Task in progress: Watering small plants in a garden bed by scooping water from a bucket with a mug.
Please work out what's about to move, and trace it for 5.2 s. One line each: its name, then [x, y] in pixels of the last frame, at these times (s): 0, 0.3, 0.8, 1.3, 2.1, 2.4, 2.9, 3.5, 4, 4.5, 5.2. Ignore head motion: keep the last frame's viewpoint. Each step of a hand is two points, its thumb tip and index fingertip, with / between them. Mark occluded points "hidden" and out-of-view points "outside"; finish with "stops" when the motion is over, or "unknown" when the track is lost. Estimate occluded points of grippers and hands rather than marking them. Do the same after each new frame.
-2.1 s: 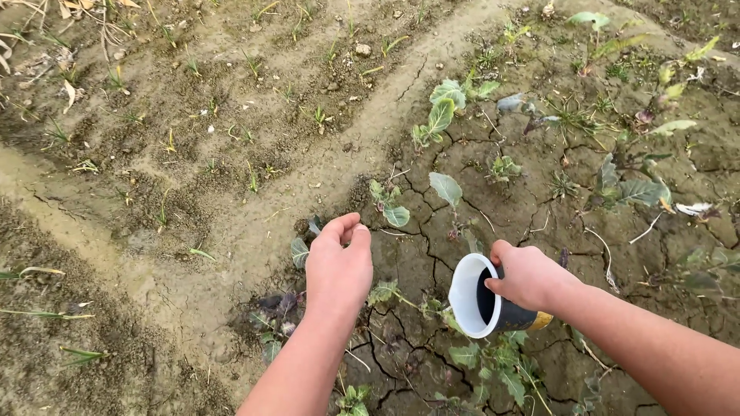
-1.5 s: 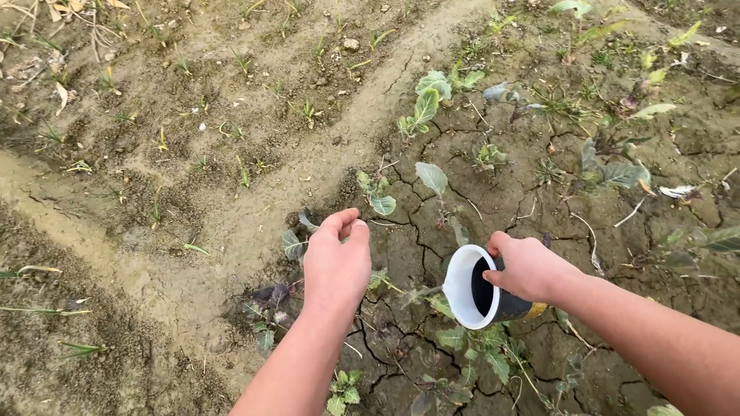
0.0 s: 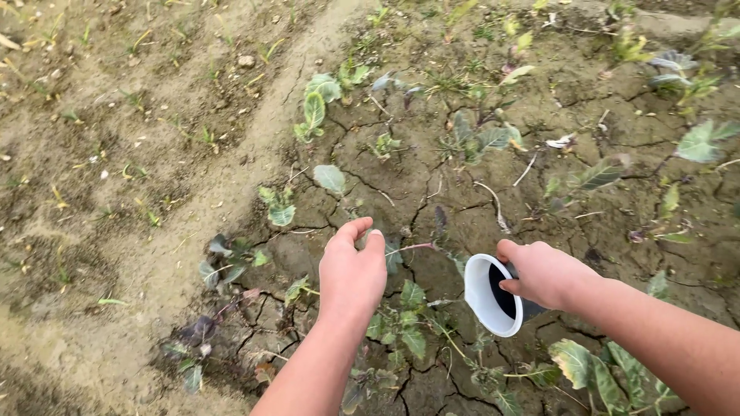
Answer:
black and gold mug with white rim: [502, 296] [542, 319] [566, 371] [575, 365] outside hidden hidden hidden hidden hidden hidden
left hand: [381, 236]/[376, 223] [445, 237]/[433, 223] [508, 257]/[489, 242] [507, 261]/[488, 247] outside unknown
right hand: [505, 284]/[506, 261] [547, 309]/[541, 281] [559, 375]/[543, 345] [553, 385]/[541, 353] outside unknown

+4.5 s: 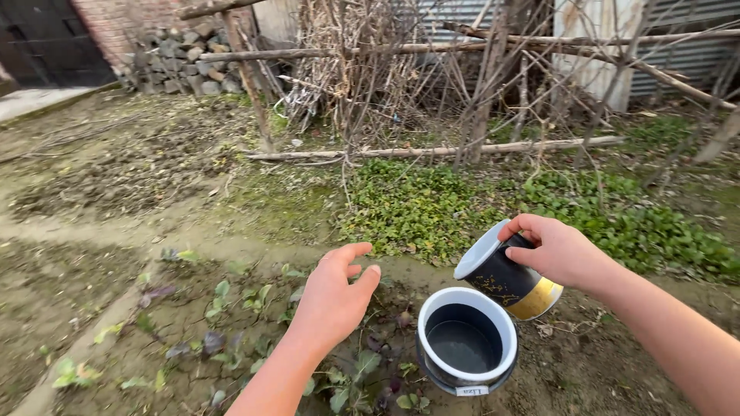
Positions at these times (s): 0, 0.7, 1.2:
black and gold mug with white rim: [508, 273] [495, 285] [479, 338]
left hand: [375, 265]/[371, 247] [430, 239]/[426, 234] [407, 323]/[398, 316]
right hand: [512, 250]/[502, 246] [502, 280]/[497, 276] [483, 340]/[484, 338]

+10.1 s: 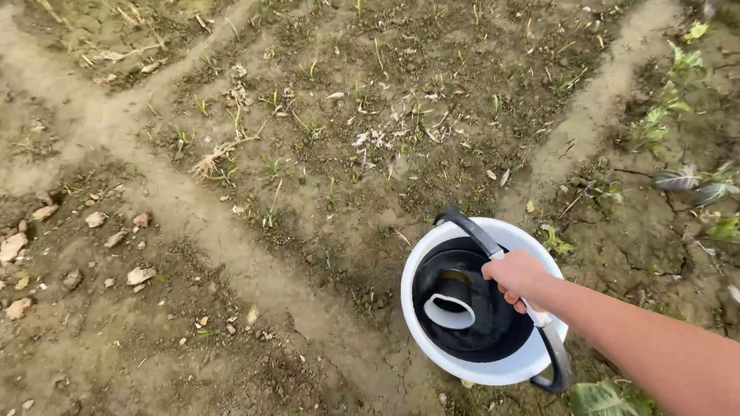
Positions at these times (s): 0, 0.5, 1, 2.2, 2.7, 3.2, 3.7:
black and gold mug with white rim: [450, 300] [459, 305] [470, 300] [470, 300] [476, 298] [495, 277] [495, 289]
black and white bucket with handle: [483, 303] [497, 311] [501, 308] [516, 321] [514, 320] [511, 317] [509, 315]
right hand: [492, 277]/[498, 278] [505, 300]/[517, 303] [439, 339]/[459, 325] [498, 345]/[514, 329] [494, 317]/[499, 320] [508, 288]/[516, 286] [484, 320]/[495, 311]

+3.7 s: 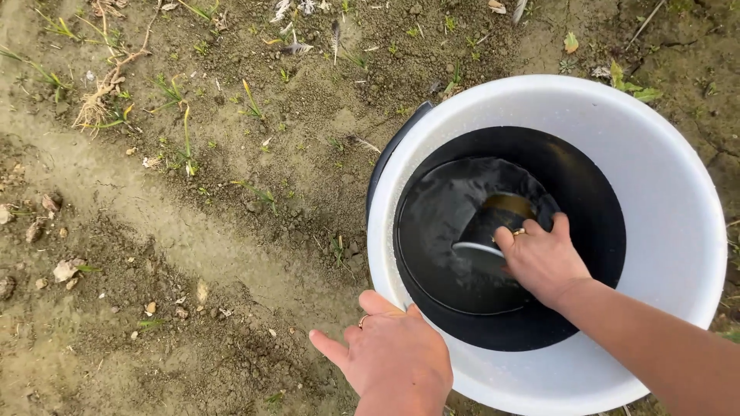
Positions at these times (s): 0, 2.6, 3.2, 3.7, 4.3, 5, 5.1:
black and gold mug with white rim: [495, 233] hidden outside outside outside outside outside
black and white bucket with handle: [541, 245] [556, 158] stops
left hand: [409, 319]/[379, 324] outside outside outside outside outside outside
right hand: [501, 256]/[517, 240] outside outside outside outside outside outside

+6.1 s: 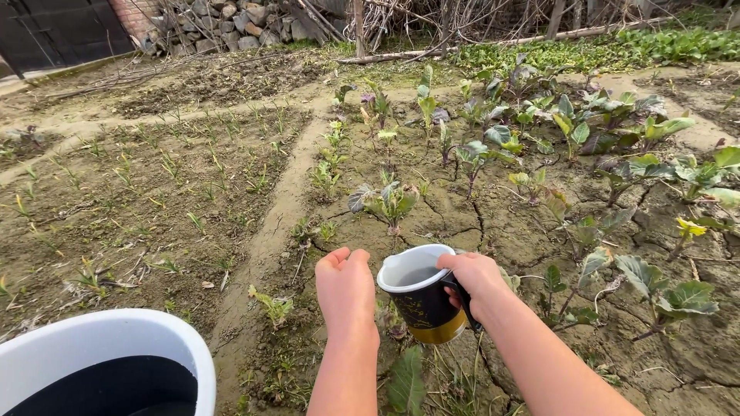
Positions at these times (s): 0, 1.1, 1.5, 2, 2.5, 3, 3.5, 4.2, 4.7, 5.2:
black and gold mug with white rim: [423, 294] [447, 287] [494, 272] [578, 275] [596, 290] [585, 291] [582, 293] [572, 292] [584, 291] [598, 301]
left hand: [362, 257]/[348, 252] [362, 257]/[349, 252] [386, 256]/[374, 251] [442, 269]/[426, 261] [438, 268]/[424, 263] [436, 268]/[422, 259] [436, 268]/[425, 257] stops
right hand: [440, 266]/[444, 264] [464, 257]/[470, 259] [518, 240]/[524, 250] [609, 237]/[618, 248] [628, 252]/[638, 266] [615, 252]/[625, 265] [607, 253]/[619, 266] [599, 250]/[607, 265] [615, 251]/[620, 265] [625, 259]/[632, 270]

